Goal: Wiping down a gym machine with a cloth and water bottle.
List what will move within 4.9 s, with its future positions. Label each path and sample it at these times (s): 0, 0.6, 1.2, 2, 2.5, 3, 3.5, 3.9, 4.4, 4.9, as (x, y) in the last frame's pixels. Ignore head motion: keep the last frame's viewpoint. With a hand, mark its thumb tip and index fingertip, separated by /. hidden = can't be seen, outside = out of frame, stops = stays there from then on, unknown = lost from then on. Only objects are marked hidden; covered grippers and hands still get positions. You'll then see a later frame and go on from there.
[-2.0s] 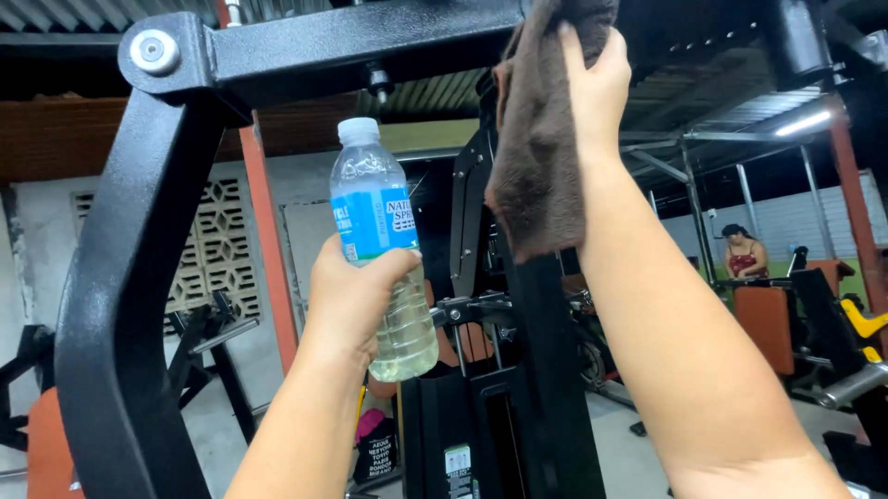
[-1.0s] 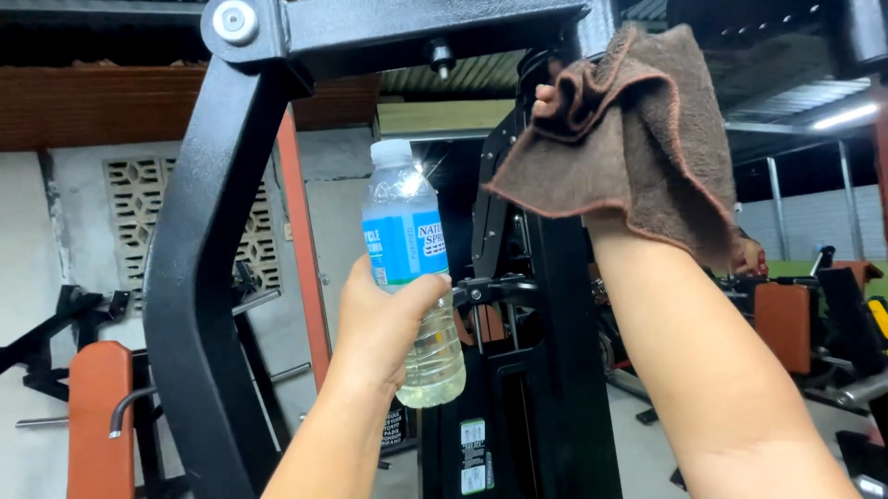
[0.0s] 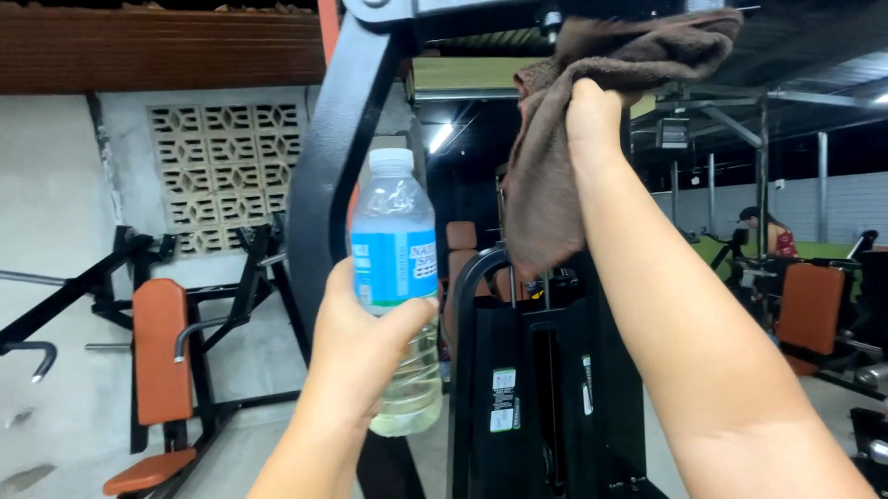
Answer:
clear plastic water bottle with blue label: (397, 288) (315, 394) outside outside outside outside outside outside outside outside
brown cloth: (576, 125) (417, 282) outside outside outside outside outside (480, 485) stops
left hand: (430, 298)/(404, 261) (349, 407)/(310, 358) outside outside outside outside outside outside outside outside
right hand: (575, 73)/(557, 65) (364, 301)/(366, 290) outside outside outside outside outside (462, 479)/(469, 446) (476, 453)/(462, 465) (471, 459)/(466, 454)

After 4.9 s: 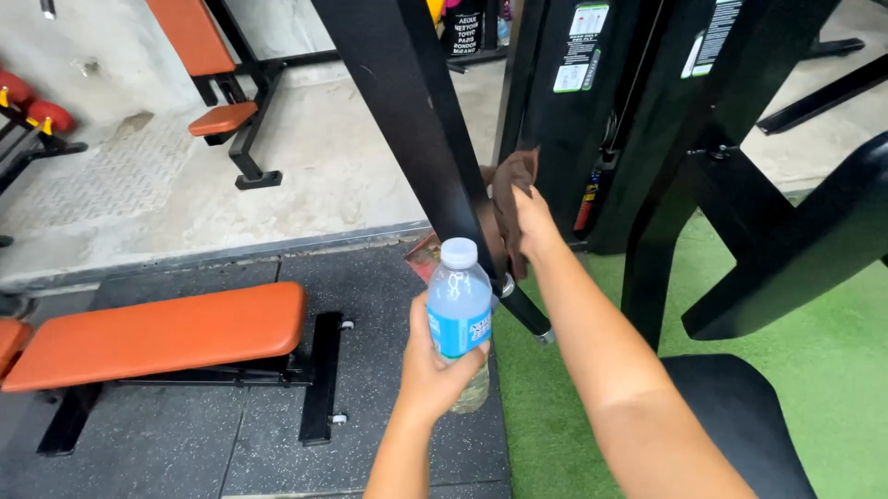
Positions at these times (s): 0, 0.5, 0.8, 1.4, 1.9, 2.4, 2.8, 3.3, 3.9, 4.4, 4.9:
clear plastic water bottle with blue label: (461, 328) (460, 330) (470, 328) (800, 364) outside (856, 357) outside outside outside outside (884, 200)
brown cloth: (513, 208) (512, 236) (526, 290) (849, 342) outside outside outside outside outside (848, 277) outside
left hand: (484, 344)/(450, 293) (486, 343)/(450, 294) (497, 342)/(453, 292) (847, 385)/(766, 322) outside/(867, 328) outside/(816, 322) outside/(856, 297) outside/(878, 287) outside/(858, 274) outside/(867, 282) (869, 249)/(865, 175)
right hand: (500, 179)/(497, 174) (515, 233)/(509, 234) (514, 318)/(522, 278) outside/(812, 294) outside outside (879, 208)/(880, 167) (834, 199)/(825, 177) outside (840, 302)/(813, 291) outside

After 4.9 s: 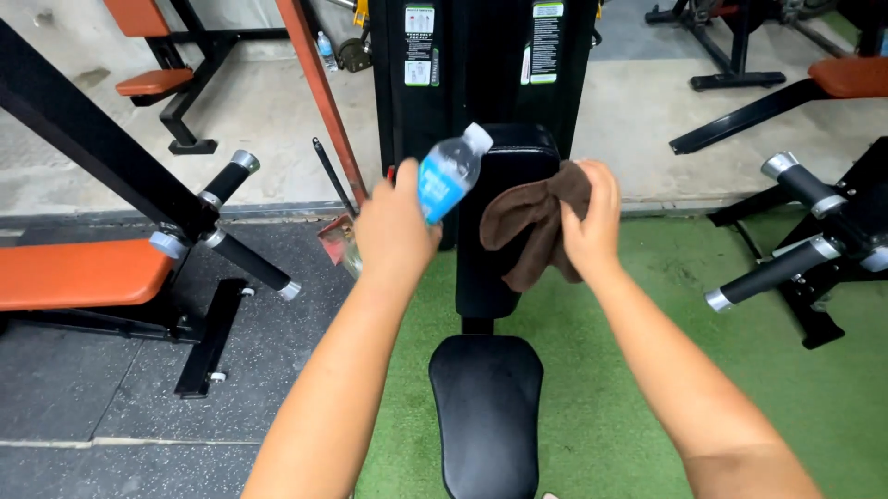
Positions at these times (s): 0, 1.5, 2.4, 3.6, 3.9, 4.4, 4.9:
clear plastic water bottle with blue label: (434, 190) (339, 290) (373, 286) (452, 284) (459, 290) (456, 308) (442, 333)
brown cloth: (538, 222) (464, 166) (483, 197) (559, 163) (541, 248) (543, 223) (518, 257)
left hand: (432, 229)/(411, 167) (375, 302)/(332, 260) (405, 298)/(357, 261) (486, 289)/(432, 258) (493, 295)/(437, 269) (488, 315)/(435, 291) (476, 333)/(422, 313)
right hand: (566, 201)/(582, 167) (474, 172)/(475, 137) (407, 177)/(401, 156) (544, 194)/(571, 165) (520, 272)/(563, 232) (533, 225)/(570, 190) (508, 271)/(537, 242)

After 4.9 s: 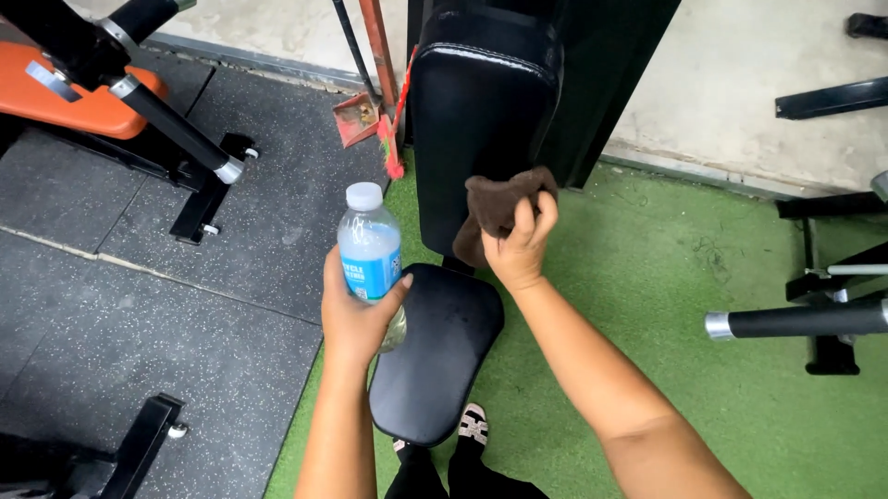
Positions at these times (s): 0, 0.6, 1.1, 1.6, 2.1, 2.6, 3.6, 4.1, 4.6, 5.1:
clear plastic water bottle with blue label: (370, 269) (357, 311) (363, 314) (377, 319) (383, 323) (401, 318) stops
brown cloth: (499, 208) (444, 214) (437, 148) (429, 249) (451, 185) (509, 276) (476, 262) (482, 225) (443, 262) (480, 240)
left hand: (408, 280)/(356, 241) (390, 318)/(341, 286) (389, 322)/(348, 293) (403, 327)/(370, 302) (405, 330)/(376, 305) (417, 329)/(390, 298) (409, 329)/(393, 297) stops
right hand: (487, 220)/(522, 197) (425, 233)/(406, 209) (417, 180)/(394, 138) (418, 253)/(411, 233) (427, 196)/(408, 182) (502, 284)/(509, 258) (514, 245)/(491, 232) (475, 223)/(525, 223) (478, 260)/(457, 237) (508, 222)/(494, 208)

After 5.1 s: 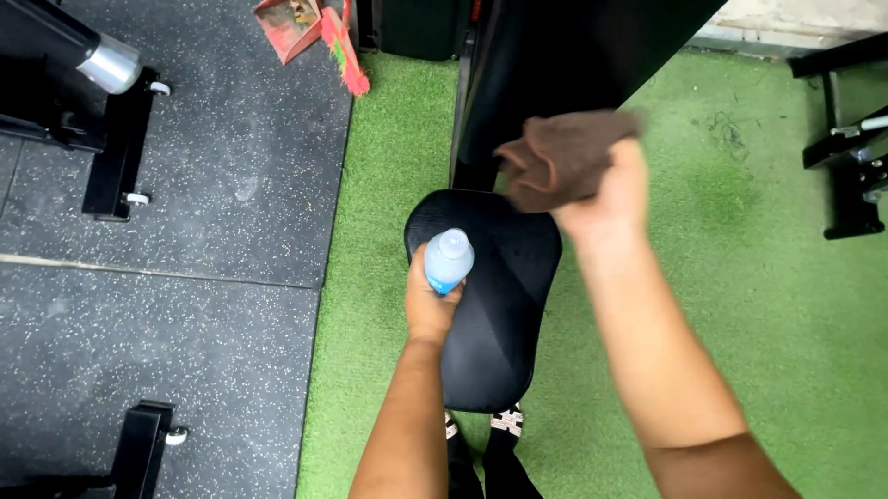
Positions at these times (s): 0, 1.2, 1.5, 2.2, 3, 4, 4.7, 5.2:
clear plastic water bottle with blue label: (447, 268) (463, 269) (461, 267) (461, 270) (450, 298) (392, 352) (402, 343) (430, 341)
brown cloth: (562, 157) (624, 104) (547, 186) (555, 193) (492, 179) (448, 180) (491, 331) (478, 253)
left hand: (464, 278)/(441, 245) (479, 278)/(454, 246) (477, 278)/(454, 246) (478, 279)/(452, 246) (464, 312)/(431, 273) (407, 364)/(374, 329) (410, 358)/(379, 323) (432, 361)/(406, 319)
right hand: (609, 127)/(576, 109) (604, 112)/(689, 99) (561, 171)/(559, 157) (563, 182)/(557, 162) (482, 196)/(463, 182) (439, 201)/(450, 166) (514, 361)/(485, 335) (469, 281)/(472, 242)

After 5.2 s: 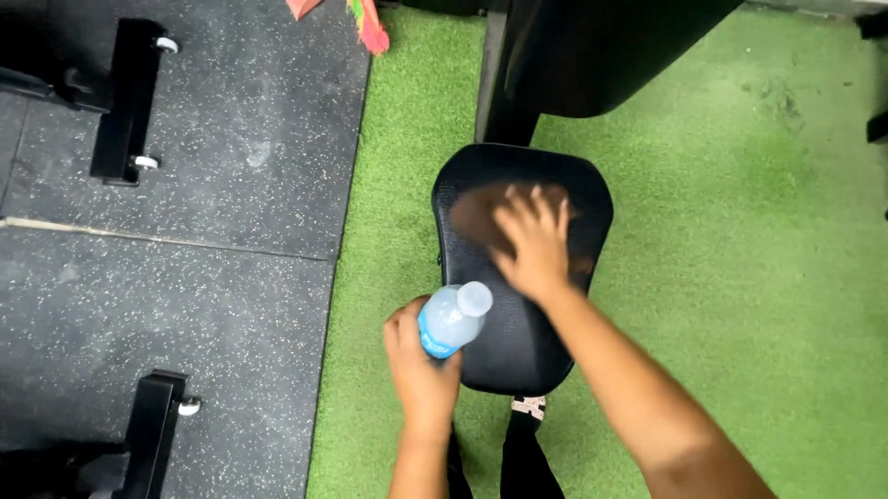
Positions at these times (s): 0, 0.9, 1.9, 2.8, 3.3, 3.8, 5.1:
clear plastic water bottle with blue label: (450, 323) (489, 351) (399, 370) (476, 345) (495, 346) (514, 308) (383, 267)
brown cloth: (506, 222) (612, 243) (521, 396) (561, 267) (606, 234) (565, 387) (503, 134)
left hand: (452, 346)/(423, 298) (480, 369)/(469, 321) (410, 385)/(390, 337) (517, 360)/(462, 314) (533, 349)/(503, 322) (546, 319)/(508, 290) (403, 273)/(360, 237)
right hand: (495, 254)/(499, 210) (611, 238)/(627, 227) (530, 408)/(503, 412) (556, 294)/(583, 261) (616, 223)/(581, 221) (569, 388)/(566, 371) (490, 143)/(514, 118)

